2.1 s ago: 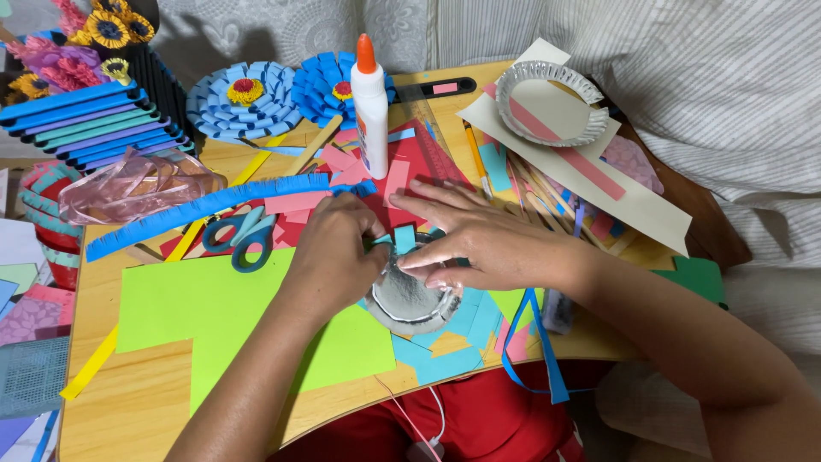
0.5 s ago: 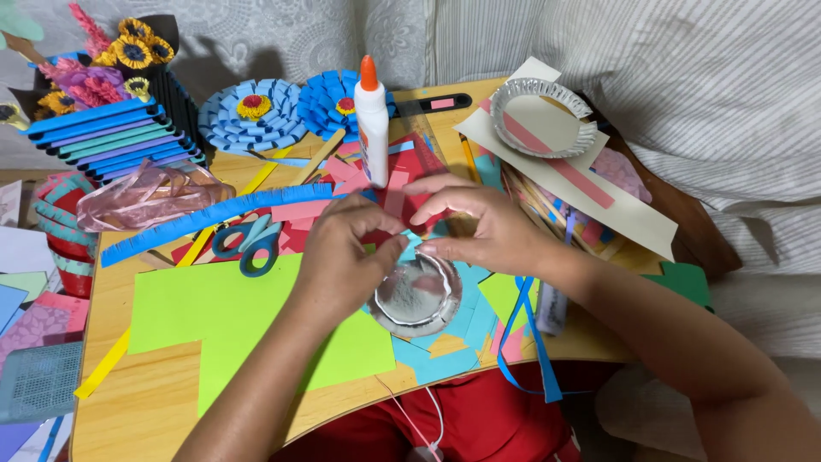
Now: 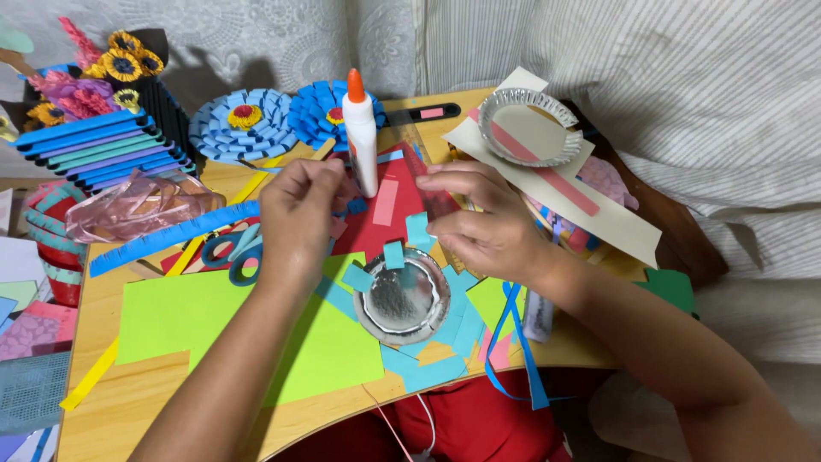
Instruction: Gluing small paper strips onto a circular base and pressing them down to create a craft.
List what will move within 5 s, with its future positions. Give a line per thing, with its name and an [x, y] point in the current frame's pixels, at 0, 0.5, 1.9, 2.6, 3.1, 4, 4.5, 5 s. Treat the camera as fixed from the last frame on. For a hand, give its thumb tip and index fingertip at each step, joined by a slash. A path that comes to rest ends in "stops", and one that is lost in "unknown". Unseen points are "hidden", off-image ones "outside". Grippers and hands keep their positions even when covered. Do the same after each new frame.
white glue bottle with orange cap: [361, 136] [366, 134] [307, 180] [329, 192] [333, 191] [331, 194] [334, 194] [302, 156]
small teal paper strip: [418, 231] [430, 230] [463, 283] [464, 343] stops
left hand: [335, 164]/[349, 183] [337, 128]/[347, 151] [344, 199]/[316, 166] [367, 214]/[340, 178] [369, 214]/[344, 178] [367, 214]/[344, 178] [372, 214]/[348, 178] [343, 186]/[287, 122]
right hand: [425, 222]/[426, 232] [438, 224]/[434, 236] [447, 305]/[446, 297] [465, 339]/[465, 334] [464, 340]/[464, 332] [463, 339]/[463, 334] [463, 341]/[463, 335] [465, 337]/[467, 328]

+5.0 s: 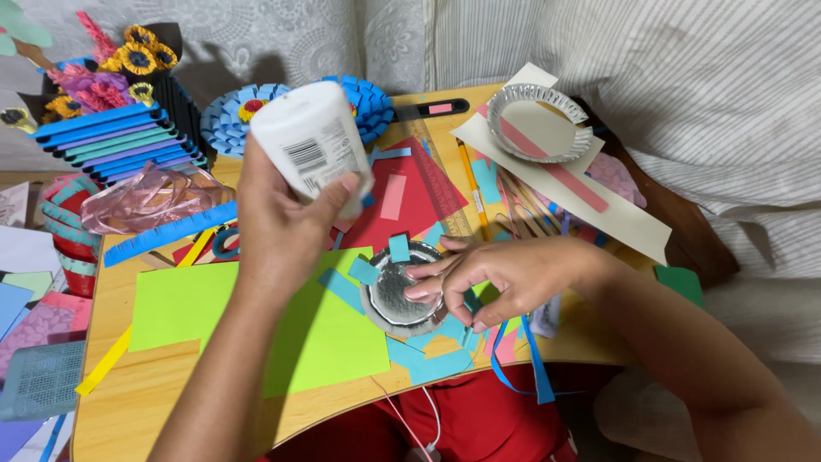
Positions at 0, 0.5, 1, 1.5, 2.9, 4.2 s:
white glue bottle with orange cap: [314, 148] [399, 120] [404, 122] [407, 148] stops
round silver foil base: [405, 290] [409, 290] [410, 292] [442, 305] [406, 292] [403, 287]
small teal paper strip: [471, 338] [472, 337] [465, 326] hidden [447, 328] [433, 332]
left hand: [354, 178]/[300, 114] [399, 148]/[417, 144] [407, 154]/[433, 149] [498, 290]/[459, 262] [368, 256]/[347, 269] [363, 252]/[363, 241]
right hand: [473, 332]/[475, 323] [472, 333]/[471, 326] [463, 327]/[463, 319] [454, 290]/[438, 279] [447, 321]/[448, 320] [442, 327]/[442, 325]

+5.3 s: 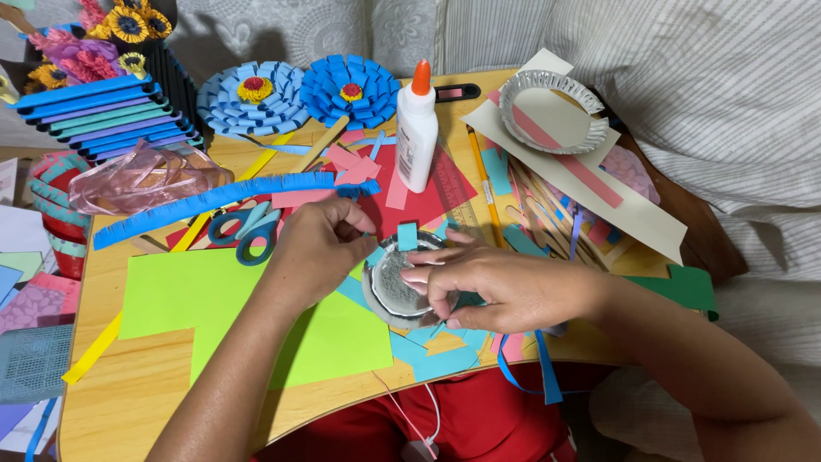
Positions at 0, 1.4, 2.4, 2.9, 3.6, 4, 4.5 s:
round silver foil base: [407, 281] [406, 282] [406, 282] [418, 306] stops
small teal paper strip: [407, 236] [407, 236] [407, 236] [407, 236] [407, 236] [407, 236] [396, 271]
small teal paper strip: [376, 255] [369, 246] [367, 249] [366, 287] stops
small teal paper strip: [440, 329] [441, 330] [441, 330] [430, 265] [411, 240] [363, 231] [375, 249]
left hand: [367, 244]/[371, 234] [373, 259]/[373, 242] [371, 263]/[371, 236] [374, 224]/[373, 216] [416, 239]/[396, 240] [367, 231]/[360, 220] [370, 249]/[373, 234]
right hand: [449, 322]/[449, 322] [451, 324]/[449, 324] [450, 323]/[450, 323] [439, 262]/[436, 268] [434, 241]/[432, 230] [412, 279]/[397, 240] [414, 279]/[400, 254]

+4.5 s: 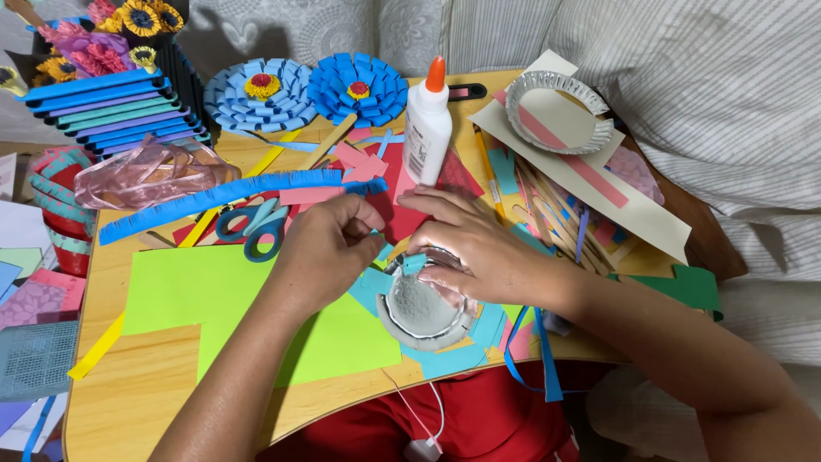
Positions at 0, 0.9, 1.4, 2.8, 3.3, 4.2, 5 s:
small teal paper strip: [414, 264] [416, 270] [417, 271] [418, 274] [421, 278] stops
small teal paper strip: [382, 246] [396, 262] [395, 259] [397, 263] [397, 265] [401, 266] [403, 260]
left hand: [377, 246]/[381, 231] [391, 264]/[396, 249] [387, 262]/[392, 246] [388, 261]/[397, 248] [387, 260]/[399, 250] [395, 264]/[399, 247] [396, 265]/[397, 253]
right hand: [422, 276]/[408, 251] [422, 275]/[417, 260] [425, 275]/[419, 266] [425, 271]/[428, 272] stops

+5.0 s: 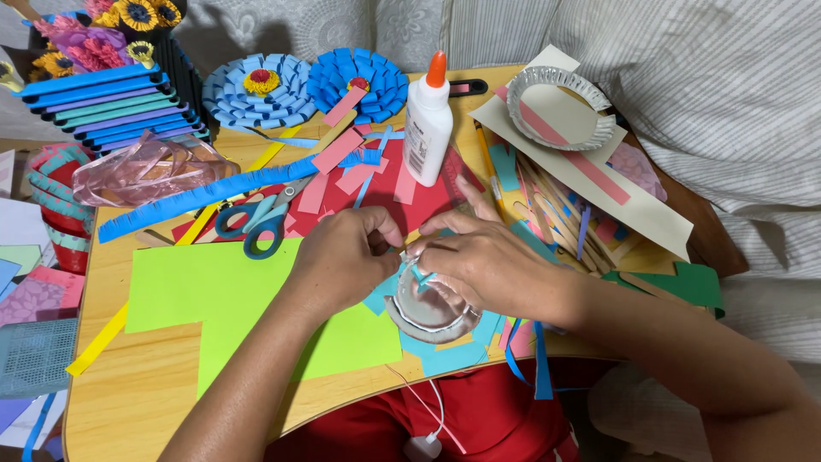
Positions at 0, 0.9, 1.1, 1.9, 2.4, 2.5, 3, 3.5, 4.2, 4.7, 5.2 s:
small teal paper strip: [404, 257] [405, 257] [404, 257] [397, 257] [403, 257] [403, 257] [401, 258] [406, 259] [429, 243] [420, 249] [414, 231]
left hand: [397, 262]/[398, 249] [395, 264]/[398, 251] [396, 264]/[399, 251] [397, 273]/[398, 254] [395, 269]/[396, 249] [396, 266]/[395, 253] [397, 270]/[394, 257] [398, 265]/[395, 249] [422, 238]/[418, 225] [417, 248]/[417, 234] [405, 227]/[407, 212]
right hand: [422, 274]/[429, 270] [426, 275]/[428, 272] [426, 274]/[428, 270] [426, 274]/[428, 271] [427, 273]/[430, 272] [426, 275]/[431, 271] [427, 274]/[430, 272] [431, 277]/[435, 271] [426, 250]/[426, 241] [428, 242]/[424, 240] [434, 230]/[423, 213]

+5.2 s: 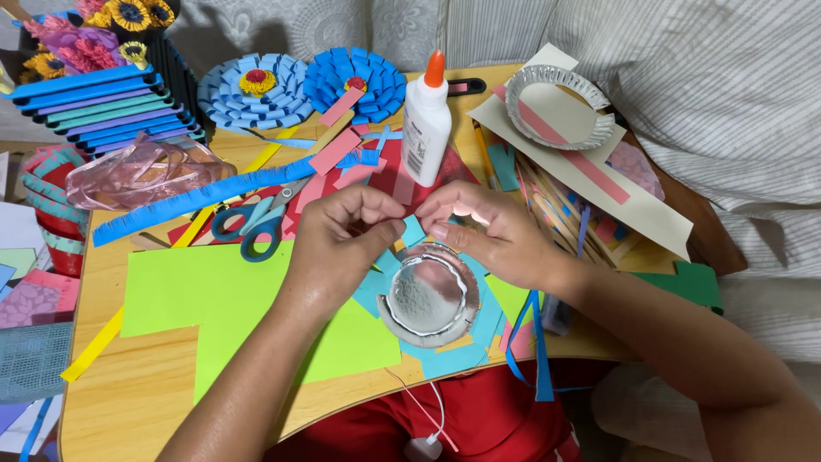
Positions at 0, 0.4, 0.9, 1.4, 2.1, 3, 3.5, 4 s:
small teal paper strip: [412, 231] [418, 237] [421, 248] [424, 235] [424, 233] [419, 224] [422, 223] [428, 227]
left hand: [404, 226]/[405, 212] [416, 242]/[417, 220] [416, 239]/[415, 225] [412, 236]/[418, 231] [414, 244]/[417, 234] [415, 236]/[414, 229] [409, 228]/[407, 227] [411, 225]/[407, 229]
right hand: [432, 230]/[421, 212] [427, 240]/[422, 215] [428, 239]/[425, 233] [436, 232]/[433, 229] [433, 236]/[432, 220] [425, 229]/[426, 211] [437, 234]/[438, 221] [430, 247]/[441, 231]

